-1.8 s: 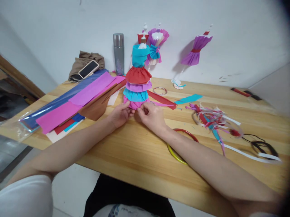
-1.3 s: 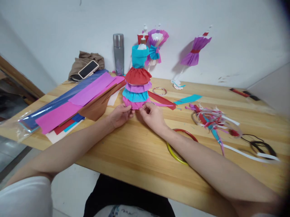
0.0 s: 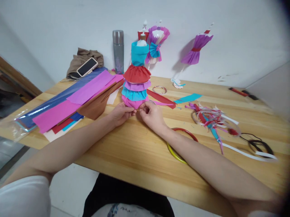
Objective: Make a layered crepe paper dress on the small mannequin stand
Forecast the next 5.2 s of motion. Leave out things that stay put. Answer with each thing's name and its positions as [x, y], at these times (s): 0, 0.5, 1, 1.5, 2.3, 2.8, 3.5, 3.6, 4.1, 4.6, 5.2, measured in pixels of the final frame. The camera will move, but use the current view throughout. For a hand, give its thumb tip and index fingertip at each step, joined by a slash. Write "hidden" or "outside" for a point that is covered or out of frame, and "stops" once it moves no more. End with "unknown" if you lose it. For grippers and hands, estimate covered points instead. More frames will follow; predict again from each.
left hand: [137, 110]/[136, 107] [135, 109]/[135, 106] [138, 107]/[137, 104] [139, 108]/[138, 105] [136, 104]/[132, 105] [136, 104]/[132, 106] [136, 113]/[135, 109] [134, 113]/[136, 108] [137, 110]/[138, 107] [140, 109]/[139, 107] [138, 105]/[136, 105]
right hand: [141, 110]/[141, 111] [141, 104]/[143, 108] [141, 105]/[143, 107] [138, 106]/[139, 109] [139, 106]/[140, 109] [140, 106]/[141, 110] [140, 106]/[142, 111] [140, 106]/[142, 111] [138, 109]/[140, 112] [137, 107]/[141, 113] [135, 108]/[138, 114]

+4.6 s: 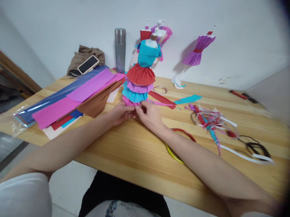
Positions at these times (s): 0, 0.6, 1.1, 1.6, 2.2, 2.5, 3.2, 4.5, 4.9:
mannequin with tiered crepe paper dress: [140, 79] [136, 78] [135, 79] [132, 79] [135, 76] stops
left hand: [139, 109]/[139, 107] [138, 105]/[136, 104] [140, 108]/[137, 106] [137, 107]/[132, 105] [136, 102]/[133, 102] [136, 102]/[135, 102] [142, 101]/[143, 101] [142, 101]/[141, 101] [140, 101]/[142, 101]
right hand: [137, 106]/[141, 112] [135, 107]/[138, 113] [149, 67]/[151, 65] [134, 31]/[141, 39] [138, 23]/[140, 29] [166, 72]/[168, 79] [144, 103]/[144, 103] [144, 102]/[149, 98] [146, 102]/[147, 105]

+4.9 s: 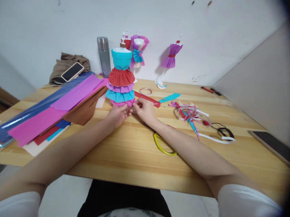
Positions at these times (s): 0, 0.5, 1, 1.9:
left hand: [128, 104]/[130, 104] [128, 104]/[129, 104] [128, 104]/[130, 104] [123, 108]/[122, 106]
right hand: [134, 104]/[135, 107] [134, 102]/[133, 105] [132, 102]/[133, 102] [135, 105]/[136, 109]

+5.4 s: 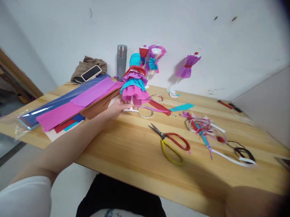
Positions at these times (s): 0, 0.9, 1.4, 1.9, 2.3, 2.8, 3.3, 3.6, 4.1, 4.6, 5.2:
mannequin with tiered crepe paper dress: [135, 80] [130, 76] [133, 86] [134, 88] [134, 89] [138, 87] stops

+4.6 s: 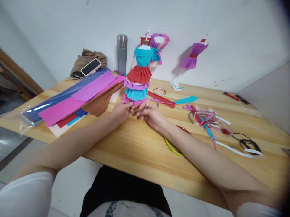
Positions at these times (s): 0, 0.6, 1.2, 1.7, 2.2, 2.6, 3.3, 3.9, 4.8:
left hand: [134, 104]/[133, 102] [135, 105]/[135, 103] [135, 108]/[134, 105] [134, 108]/[135, 107] [140, 109]/[137, 112] [139, 109]/[138, 120] [129, 102]/[129, 104] [131, 103]/[131, 100] unknown
right hand: [140, 114]/[140, 109] [137, 113]/[131, 100] [146, 105]/[143, 105] [141, 107]/[139, 109] [140, 108]/[139, 110] [137, 109]/[135, 111] stops

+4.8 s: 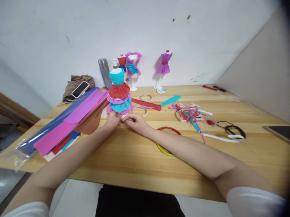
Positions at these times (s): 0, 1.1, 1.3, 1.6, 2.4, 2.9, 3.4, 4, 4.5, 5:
mannequin with tiered crepe paper dress: [120, 94] [120, 89] [120, 89] [121, 87] [123, 88] [126, 91] [128, 91] [130, 92] [130, 93] [120, 87]
scissors with red and yellow handles: [163, 137] [159, 136] [156, 134] [153, 133] [153, 100] [154, 101] [153, 101] [153, 100] [153, 101] [153, 105]
right hand: [126, 121]/[123, 123] [151, 123]/[152, 123] [152, 128]/[150, 126] [161, 134]/[152, 132] [150, 111]/[148, 106] [150, 108]/[151, 105] [149, 108]/[150, 105] [149, 109]/[151, 105] [149, 109]/[149, 106] [151, 114]/[149, 110]

